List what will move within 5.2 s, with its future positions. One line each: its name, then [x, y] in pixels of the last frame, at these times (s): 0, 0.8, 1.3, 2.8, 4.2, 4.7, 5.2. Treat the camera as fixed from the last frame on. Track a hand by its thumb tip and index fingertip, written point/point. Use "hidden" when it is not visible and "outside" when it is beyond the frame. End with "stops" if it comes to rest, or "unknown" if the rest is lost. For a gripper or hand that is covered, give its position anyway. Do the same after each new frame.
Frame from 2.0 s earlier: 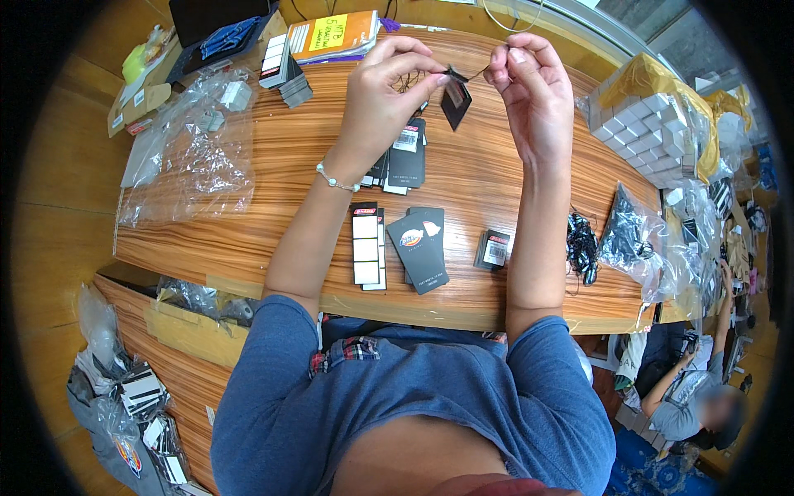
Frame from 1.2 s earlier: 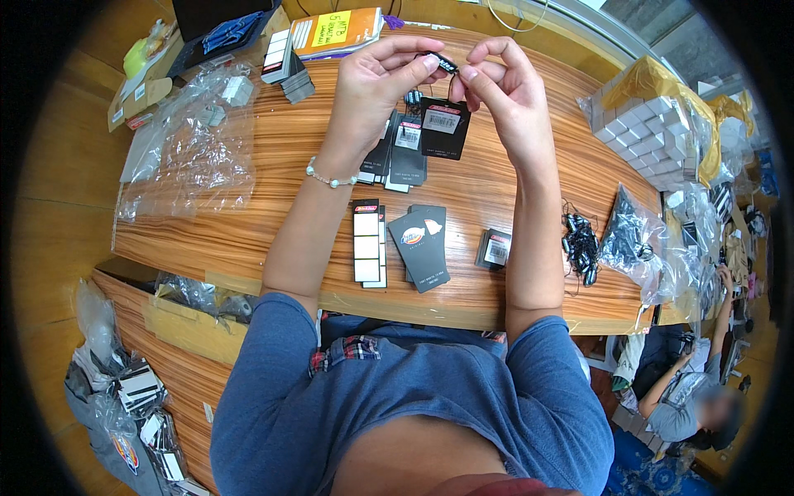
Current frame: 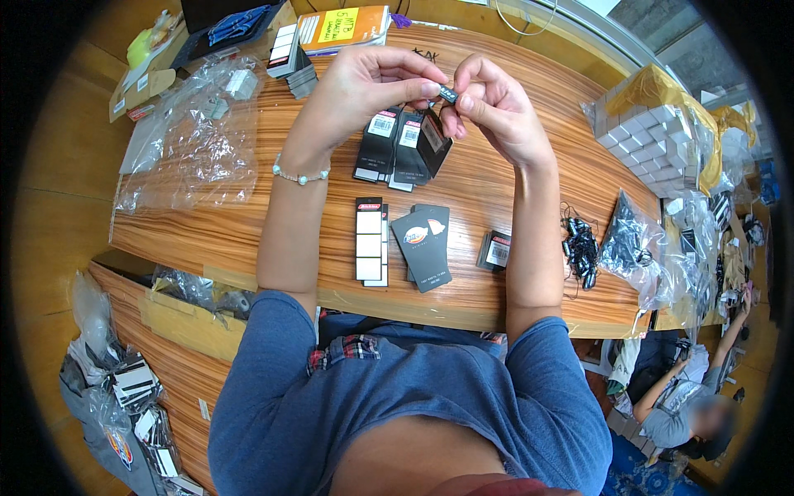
black barcode hang tag with cord: [433, 143] [427, 140] [416, 131] [503, 147] [519, 153] [500, 115] [512, 134]
left hand: [434, 89]/[444, 78] [434, 85]/[442, 73] [427, 84]/[434, 70] [489, 184]/[491, 177] [498, 130]/[502, 124] [504, 91]/[494, 51] [512, 117]/[497, 66]
right hand: [458, 100]/[458, 90] [470, 96]/[459, 82] [454, 91]/[452, 83] [663, 104]/[648, 89] [599, 80]/[587, 76] [519, 54]/[494, 71] [555, 50]/[530, 42]

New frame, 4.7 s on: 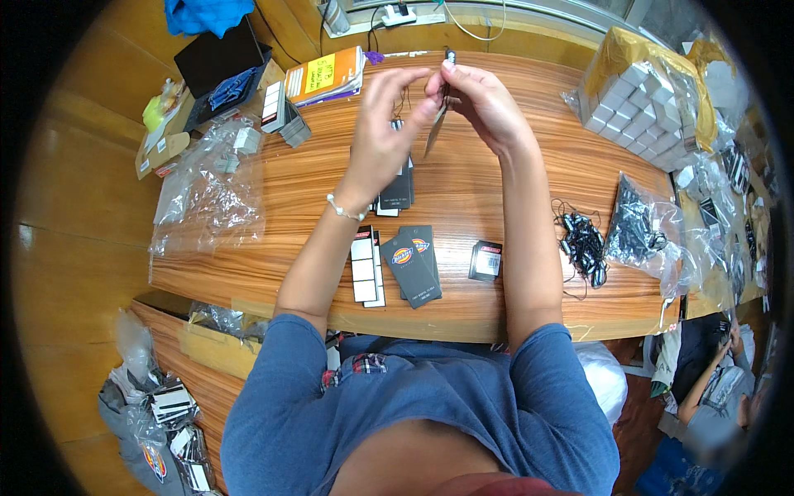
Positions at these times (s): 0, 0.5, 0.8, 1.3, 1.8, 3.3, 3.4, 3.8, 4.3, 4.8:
black barcode hang tag with cord: [435, 128] [456, 142] [403, 163] [390, 177] stops
black barcode hang tag: hidden hidden hidden hidden hidden [453, 290] [450, 286] [484, 214] [486, 233] [465, 188]
black cord with plastic seal: hidden hidden hidden hidden hidden hidden hidden [577, 246] [625, 230] [471, 144]
left hand: [435, 104]/[422, 69] [464, 125]/[439, 81] [418, 146]/[417, 117] [396, 163]/[389, 143] [329, 141]/[316, 133] [441, 277]/[441, 247] [439, 276]/[439, 247] [463, 209]/[466, 177] [478, 223]/[489, 211] [449, 173]/[457, 159]
right hand: [447, 63]/[430, 88] [483, 46]/[458, 48] [499, 46]/[485, 50] [407, 29]/[394, 36] [409, 77]/[405, 84] [494, 271]/[507, 249] [508, 270]/[520, 248] [564, 252]/[573, 247] [634, 223]/[630, 214] [478, 139]/[475, 127]

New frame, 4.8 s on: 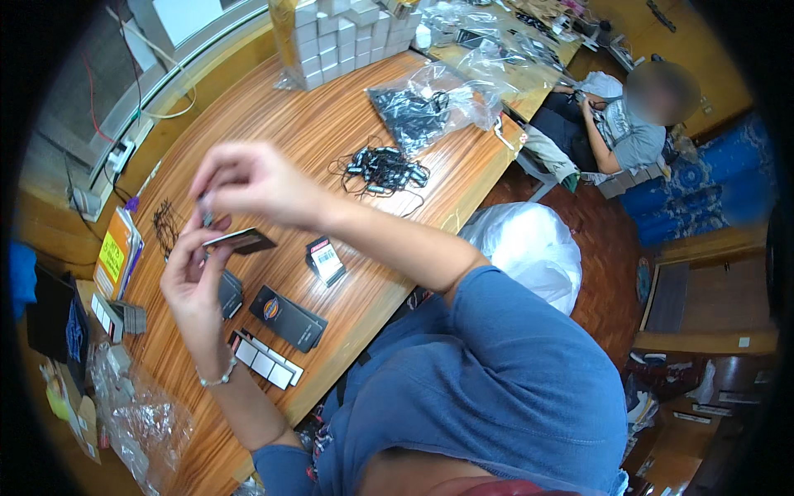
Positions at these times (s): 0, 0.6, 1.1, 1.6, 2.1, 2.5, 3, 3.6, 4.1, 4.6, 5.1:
black barcode hang tag: [242, 242] [228, 266] [227, 252] [208, 241] [167, 243] [158, 242] [147, 239] [147, 235] [148, 230] [150, 237] [154, 238]
black cord with plastic seal: [206, 213] [191, 195] [187, 172] [205, 185] [210, 184] [193, 215] [180, 245] [171, 267] [183, 263] [198, 256] [203, 248]
left hand: [222, 244]/[216, 229] [213, 264]/[211, 254] [214, 250]/[210, 240] [191, 239]/[186, 227] [144, 253]/[137, 242] [134, 253]/[119, 244] [142, 239]/[122, 230] [143, 237]/[127, 228] [154, 234]/[141, 223] [154, 235]/[142, 223] [158, 232]/[150, 223]
right hand: [205, 205]/[198, 198] [167, 111]/[172, 100] [168, 93]/[170, 98] [162, 107]/[160, 104] [155, 130]/[156, 121] [154, 142]/[153, 131] [153, 200]/[151, 195] [148, 220]/[151, 213] [152, 217]/[155, 214] [158, 218]/[163, 212] [161, 220]/[167, 211]

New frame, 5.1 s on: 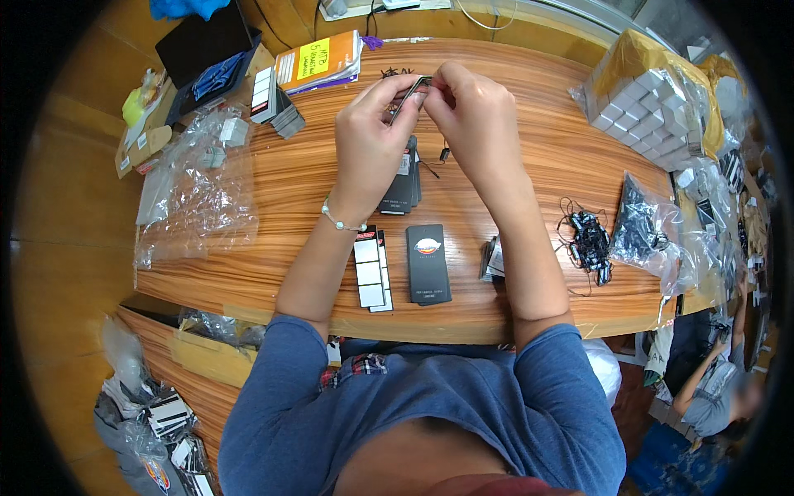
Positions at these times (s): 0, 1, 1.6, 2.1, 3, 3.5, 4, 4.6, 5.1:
black barcode hang tag: [407, 95] [388, 95] [396, 88] [377, 72] [417, 108] [435, 126] [455, 155] [469, 150] [422, 163]
black cord with plastic seal: [444, 154] [429, 139] [426, 143] [431, 137] [446, 110] [468, 103] [463, 136] [462, 138] [413, 150]
narrow white label tag with red header: [368, 267] [368, 267] [368, 267] [368, 267] [368, 267] [368, 267] [368, 267] [368, 267] [381, 131]
left hand: [418, 97]/[416, 81] [384, 78]/[381, 66] [403, 90]/[400, 71] [401, 92]/[410, 83] [421, 109]/[429, 104] [442, 114]/[440, 94] [453, 133]/[459, 123] [368, 262]/[354, 227] [380, 108]/[370, 91]
right hand: [430, 91]/[445, 93] [418, 83]/[421, 84] [412, 82]/[418, 79] [428, 78]/[418, 57] [455, 57]/[450, 59] [527, 47]/[522, 50] [543, 39]/[543, 24] [495, 51]/[494, 35] [414, 91]/[418, 78]

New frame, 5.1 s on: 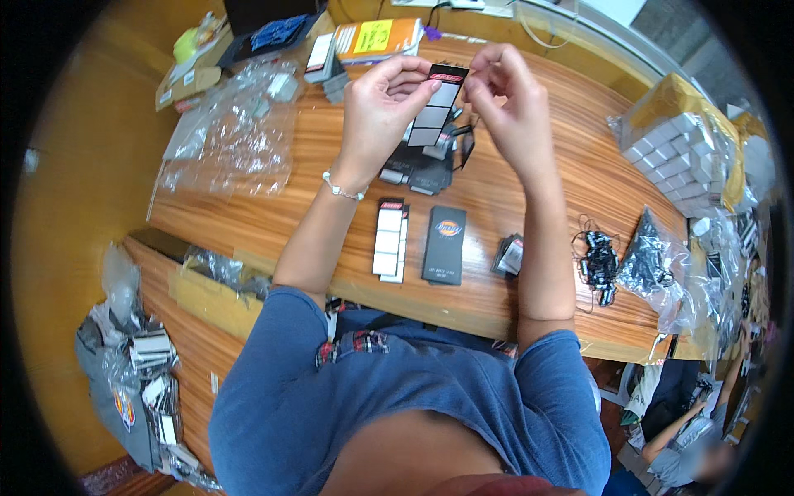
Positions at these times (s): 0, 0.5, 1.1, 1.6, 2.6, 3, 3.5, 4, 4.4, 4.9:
black barcode hang tag: [465, 144] [495, 129] [470, 123] [493, 115] [504, 104] [473, 95] [452, 126] [456, 143] [456, 116] [458, 124]
black cord with plastic seal: [459, 130] [501, 139] [483, 121] [491, 98] [493, 106] [475, 72] [469, 72] [462, 84] [462, 80] [470, 72]
narrow white label tag with red header: [434, 107] [459, 84] [467, 73] [457, 112] hidden hidden [465, 144] [459, 138] [454, 134] [449, 129]
left hand: [437, 87]/[431, 70] [468, 73]/[466, 54] [474, 77]/[482, 66] [468, 88]/[478, 90] [507, 115]/[495, 105] [470, 73]/[477, 64] [462, 71]/[468, 60] [459, 79]/[464, 76] [457, 74]/[463, 70] [458, 69]/[464, 60]
right hand: [472, 79]/[477, 69] [493, 70]/[502, 63] [496, 63]/[483, 60] [591, 63]/[583, 58] [574, 59]/[561, 47] [509, 69]/[505, 52] [485, 85]/[493, 59] [472, 88]/[481, 65] [472, 81]/[483, 60] [498, 70]/[491, 65]

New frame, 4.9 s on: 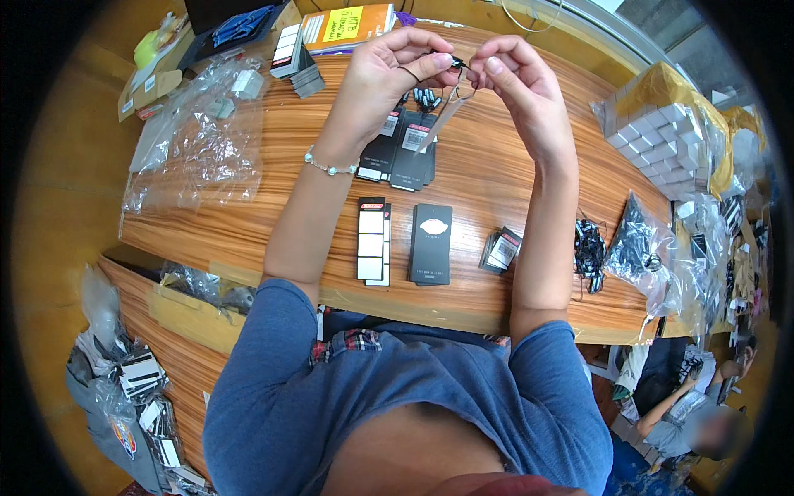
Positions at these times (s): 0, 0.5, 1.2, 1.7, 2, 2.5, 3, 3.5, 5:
black barcode hang tag: [443, 119] [499, 126] [504, 163] [502, 161] [501, 159] [523, 168] [494, 95] [504, 62] [418, 144]
black cord with plastic seal: [457, 62] [500, 117] hidden hidden hidden [523, 136] [547, 51] [558, 41] [441, 78]
narrow white label tag with red header: [438, 129] [469, 131] [497, 135] [497, 134] [495, 133] [505, 124] [518, 112] [498, 66] [394, 169]
left hand: [443, 59]/[449, 48] [514, 119]/[517, 114] [506, 213]/[508, 208] [505, 209]/[508, 208] [508, 212]/[509, 207] [522, 134]/[522, 126] [466, 29]/[462, 15] [516, 73]/[504, 51] [420, 124]/[425, 107]
right hand: [489, 60]/[480, 54] [611, 67]/[607, 68] [636, 74]/[625, 73] [625, 68]/[615, 70] [622, 67]/[611, 67] [607, 65]/[594, 69] [545, 46]/[513, 55] [547, 41]/[514, 24] outside

